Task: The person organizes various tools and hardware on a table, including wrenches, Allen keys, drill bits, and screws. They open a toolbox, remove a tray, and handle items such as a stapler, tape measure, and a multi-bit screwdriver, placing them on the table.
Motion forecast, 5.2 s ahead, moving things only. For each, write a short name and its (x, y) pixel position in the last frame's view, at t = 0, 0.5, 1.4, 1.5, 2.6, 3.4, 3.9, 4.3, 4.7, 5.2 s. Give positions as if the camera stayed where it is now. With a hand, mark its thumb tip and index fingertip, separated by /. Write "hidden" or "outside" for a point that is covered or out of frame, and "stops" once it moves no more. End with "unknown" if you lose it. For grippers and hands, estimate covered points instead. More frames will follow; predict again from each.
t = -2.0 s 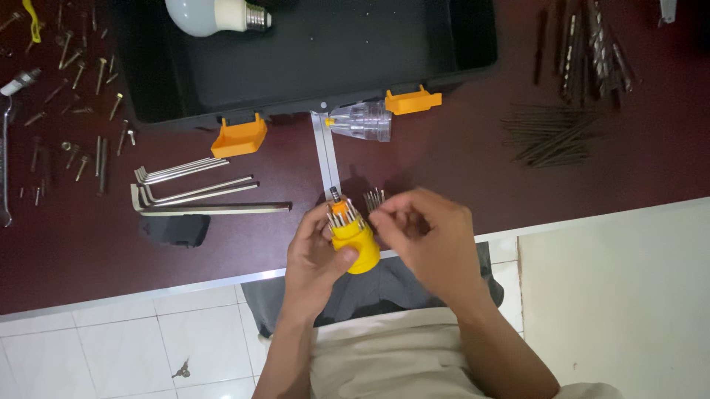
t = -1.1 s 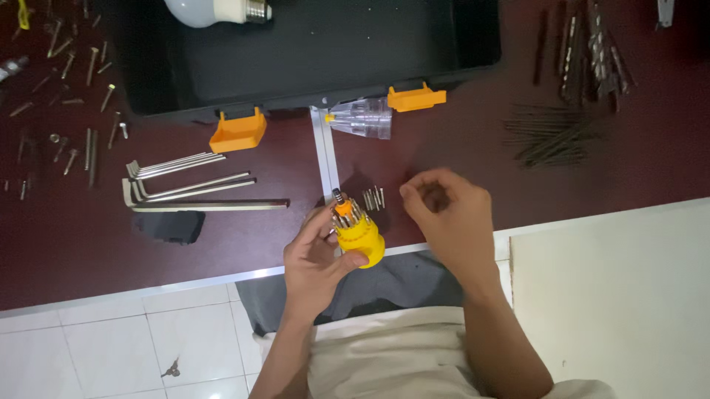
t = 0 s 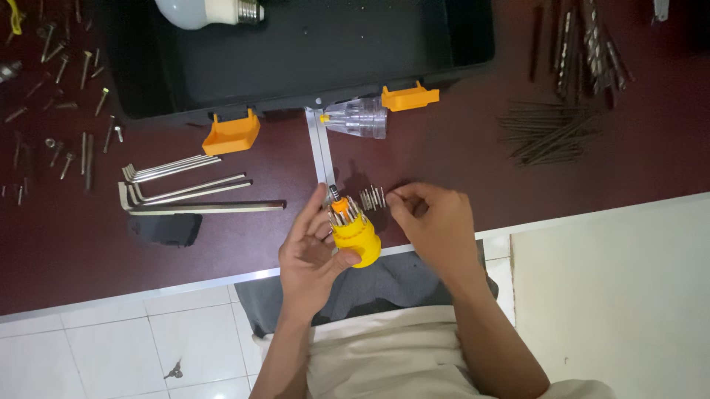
yellow multi-bit screwdriver: (354, 233) (354, 232) (357, 233) (356, 232) (354, 232) (355, 235) (356, 236) (342, 235) (334, 240) (336, 242)
small silver screwdriver bit: hidden hidden (373, 204) (383, 198) (386, 196) hidden hidden hidden hidden hidden
small silver screwdriver bit: hidden hidden hidden hidden hidden (360, 214) (361, 209) (371, 202) (380, 195) (382, 196)
left hand: (359, 257)/(327, 194) (358, 257)/(331, 197) (365, 255)/(336, 200) (363, 254)/(334, 198) (360, 251)/(334, 197) (361, 253)/(335, 199) (362, 252)/(339, 199) (338, 244)/(329, 195) (352, 244)/(328, 196) (353, 253)/(329, 210)
right hand: (392, 199)/(395, 196) (385, 213)/(388, 201) (379, 212)/(384, 206) (390, 203)/(395, 199) (395, 200)/(400, 195) (371, 220)/(371, 210) (371, 214)/(374, 208) (402, 191)/(405, 187) (386, 190)/(392, 191) (387, 196)/(388, 193)

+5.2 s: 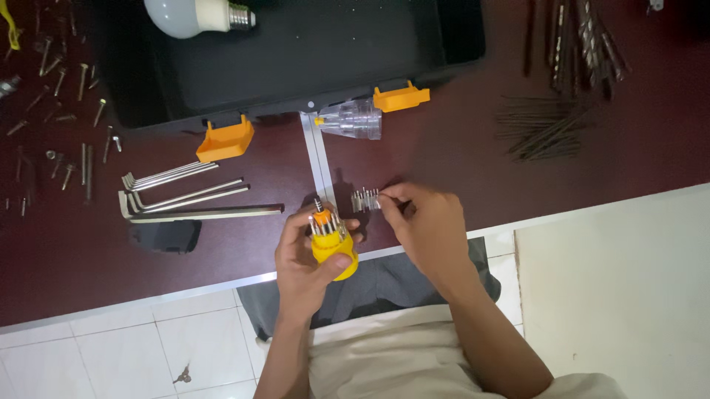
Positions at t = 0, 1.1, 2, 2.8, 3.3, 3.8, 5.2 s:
small silver screwdriver bit: hidden (342, 229) hidden (370, 201) hidden hidden hidden
small silver screwdriver bit: hidden hidden hidden hidden (287, 127) (287, 127) (383, 200)
left hand: (350, 256)/(326, 213) (362, 268)/(328, 217) (347, 255)/(314, 211) (331, 249)/(294, 199) (339, 256)/(309, 209) (332, 265)/(300, 215) (337, 257)/(308, 210)
right hand: (383, 198)/(385, 194) (349, 245)/(357, 232) (381, 200)/(386, 194) (371, 208)/(376, 201) (353, 214)/(355, 202) (313, 154)/(317, 142) (399, 199)/(399, 193)

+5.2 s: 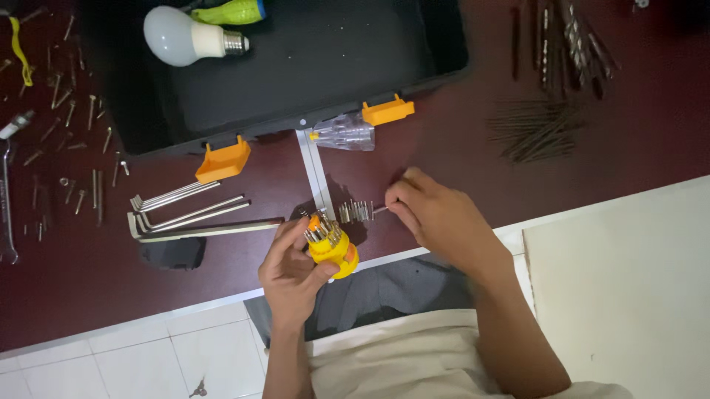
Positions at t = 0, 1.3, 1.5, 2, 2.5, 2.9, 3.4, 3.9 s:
small silver screwdriver bit: hidden (330, 233) (332, 233) (366, 210) (383, 206) (374, 208) (378, 212) hidden
right hand: (396, 207)/(396, 201) (334, 250)/(342, 238) (337, 246)/(344, 236) (369, 220)/(373, 207) (385, 210)/(390, 198) (377, 205)/(384, 202) (385, 210)/(387, 206) (360, 229)/(362, 217)

